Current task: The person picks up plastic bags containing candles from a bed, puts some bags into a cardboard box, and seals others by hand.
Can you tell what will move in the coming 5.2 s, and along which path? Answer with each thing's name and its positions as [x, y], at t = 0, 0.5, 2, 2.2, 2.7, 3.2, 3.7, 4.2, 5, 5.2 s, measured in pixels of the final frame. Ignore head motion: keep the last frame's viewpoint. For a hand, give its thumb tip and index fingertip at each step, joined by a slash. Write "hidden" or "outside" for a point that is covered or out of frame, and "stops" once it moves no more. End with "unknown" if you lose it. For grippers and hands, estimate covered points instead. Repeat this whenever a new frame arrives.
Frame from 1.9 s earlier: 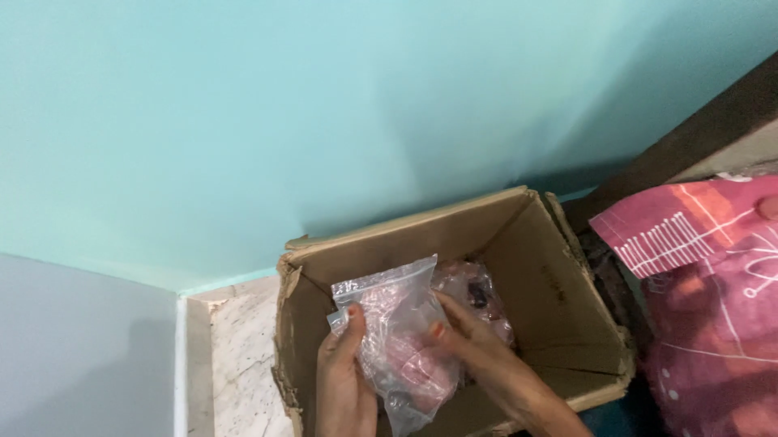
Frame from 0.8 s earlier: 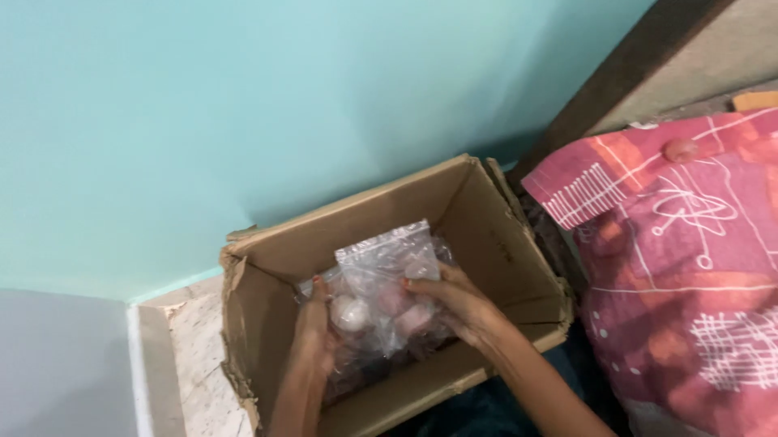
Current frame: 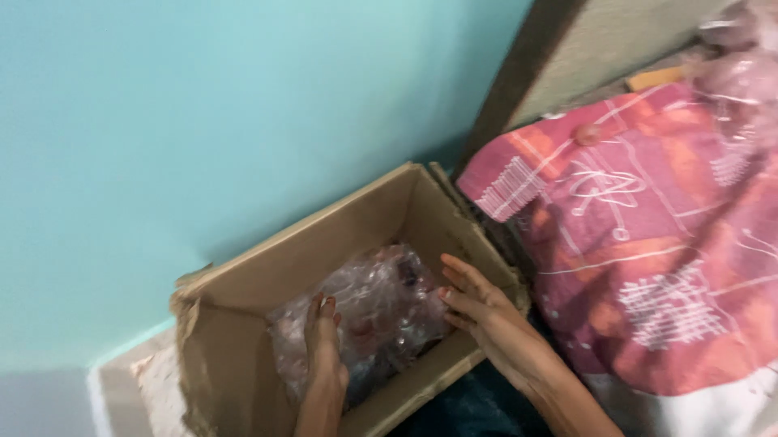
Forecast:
zip bag with two red candles: hidden outside outside outside outside outside outside outside outside [718, 339]
left hand: [333, 299]/[320, 298] [755, 226]/[737, 151] outside outside outside outside outside outside outside [703, 243]/[693, 254]
right hand: [445, 293]/[445, 261] outside outside outside outside outside outside outside outside [774, 348]/[715, 291]

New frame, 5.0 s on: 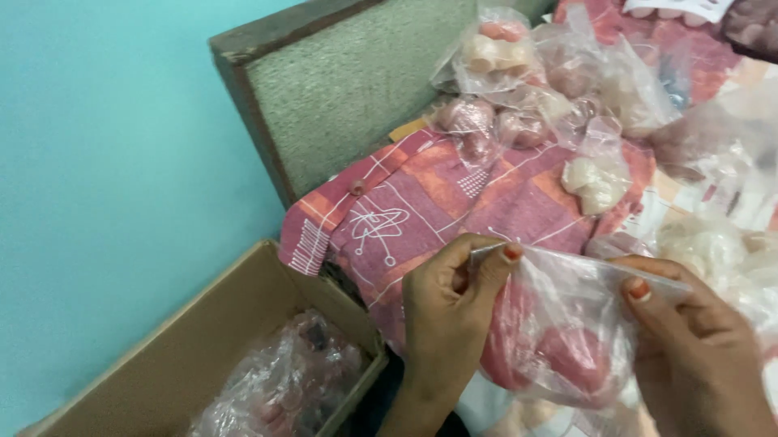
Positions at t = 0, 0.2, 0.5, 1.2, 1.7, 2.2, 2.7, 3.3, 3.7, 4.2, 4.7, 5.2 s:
zip bag with two red candles: [562, 325] [431, 313] [292, 321] [310, 366] [330, 380] stops
small bag with red and pink candles: [617, 249] [617, 249] [617, 249] [617, 249] [617, 249] [617, 249] [654, 272] [672, 340] [641, 314] [599, 297] [602, 308] [627, 328]
left hand: [512, 253]/[517, 257] [366, 250]/[379, 258] [208, 318]/[244, 303] [281, 378]/[287, 377] [283, 357]/[282, 344] [533, 281]/[519, 244] [667, 289]/[669, 238] [693, 306]/[691, 265] [663, 291]/[636, 258] [589, 286]/[581, 262] [608, 304]/[597, 255] [636, 321]/[625, 274]
right hand: [625, 294]/[611, 274] [483, 304]/[461, 270] [328, 300]/[317, 301] [338, 330]/[334, 335] [351, 355]/[338, 329] [772, 333]/[728, 293] outside [719, 348]/[707, 325] [655, 361]/[668, 325] [623, 332]/[620, 299] [631, 323]/[614, 293] [664, 326]/[643, 312]

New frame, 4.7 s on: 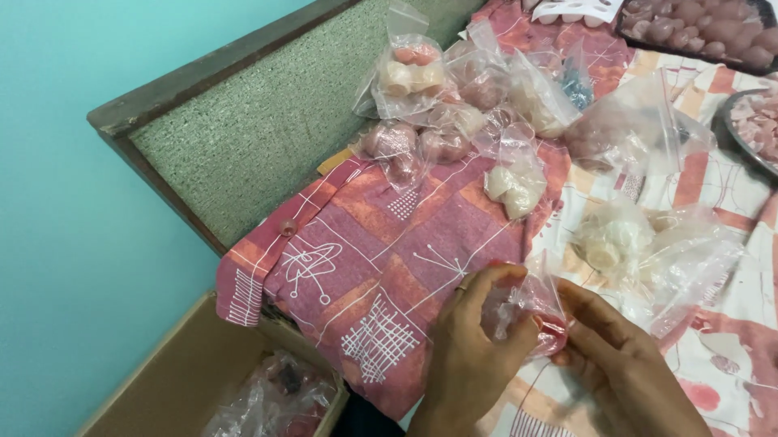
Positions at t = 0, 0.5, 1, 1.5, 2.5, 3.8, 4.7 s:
small bag with red and pink candles: [535, 316] [556, 336] [567, 332] [554, 324] [271, 381] [284, 370] [284, 370]
zip bag of round white candles: [614, 239] [614, 239] [614, 239] [614, 239] [614, 239] [614, 239] [707, 251]
left hand: [529, 318]/[515, 269] [552, 334]/[542, 285] [541, 325]/[546, 291] [488, 296]/[505, 283] [203, 393]/[203, 382] [392, 279]/[369, 230] [696, 270]/[712, 250]
right hand: [570, 322]/[554, 292] [599, 320]/[581, 308] [619, 315]/[603, 304] [623, 306]/[612, 302] [245, 372]/[250, 367] [658, 281]/[618, 260] [759, 308]/[760, 255]

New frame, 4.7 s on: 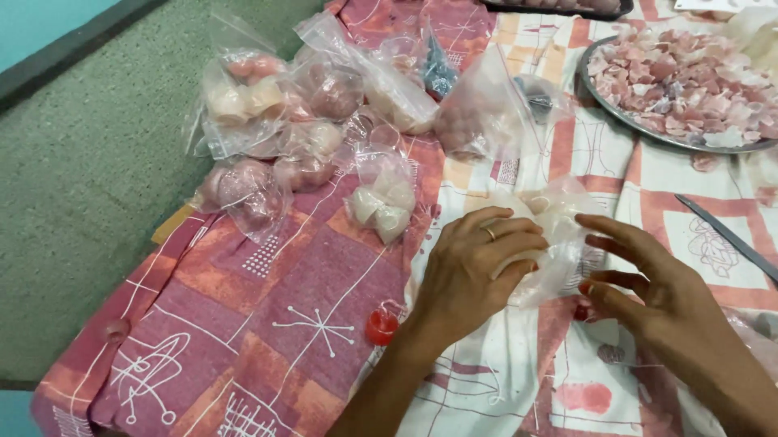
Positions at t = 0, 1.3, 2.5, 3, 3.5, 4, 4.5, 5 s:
zip bag of round white candles: [535, 243] [547, 276] [529, 279] [325, 387] outside outside outside outside
zip bag of translucent white candles: [571, 206] [571, 206] [571, 206] [574, 222] [487, 284] outside outside hidden
left hand: [529, 265]/[538, 242] [496, 216]/[487, 205] [489, 232]/[469, 248] [267, 335]/[253, 354] outside outside outside outside
right hand: [593, 287]/[589, 228] [632, 249]/[648, 227] [596, 218]/[595, 170] [564, 256]/[557, 207] [414, 276]/[415, 264] outside outside outside

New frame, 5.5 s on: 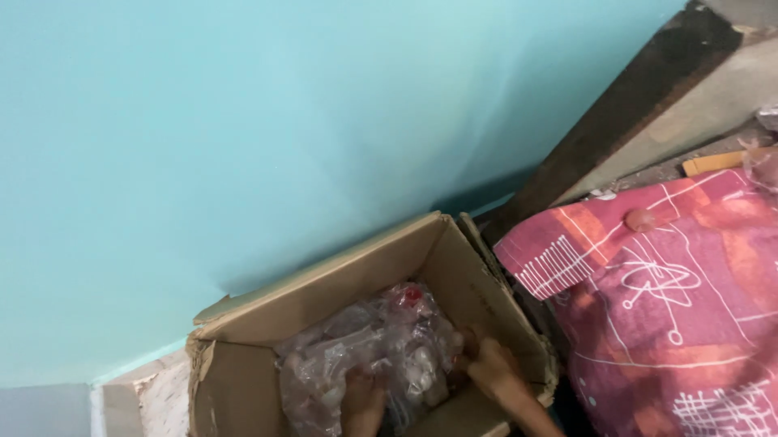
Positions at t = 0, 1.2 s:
zip bag of round white candles: [416, 364] [612, 390]
left hand: [389, 384]/[377, 377] outside
right hand: [459, 365]/[471, 336] outside

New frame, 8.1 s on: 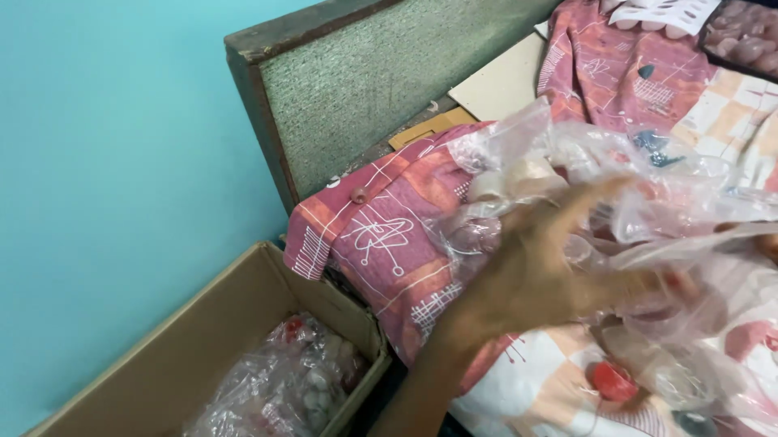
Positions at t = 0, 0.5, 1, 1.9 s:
large zip bag of mauve candles: hidden [727, 338] [715, 334] [556, 380]
left hand: [639, 286]/[618, 205] [713, 277]/[694, 269] [674, 250]/[655, 228] [528, 338]/[532, 304]

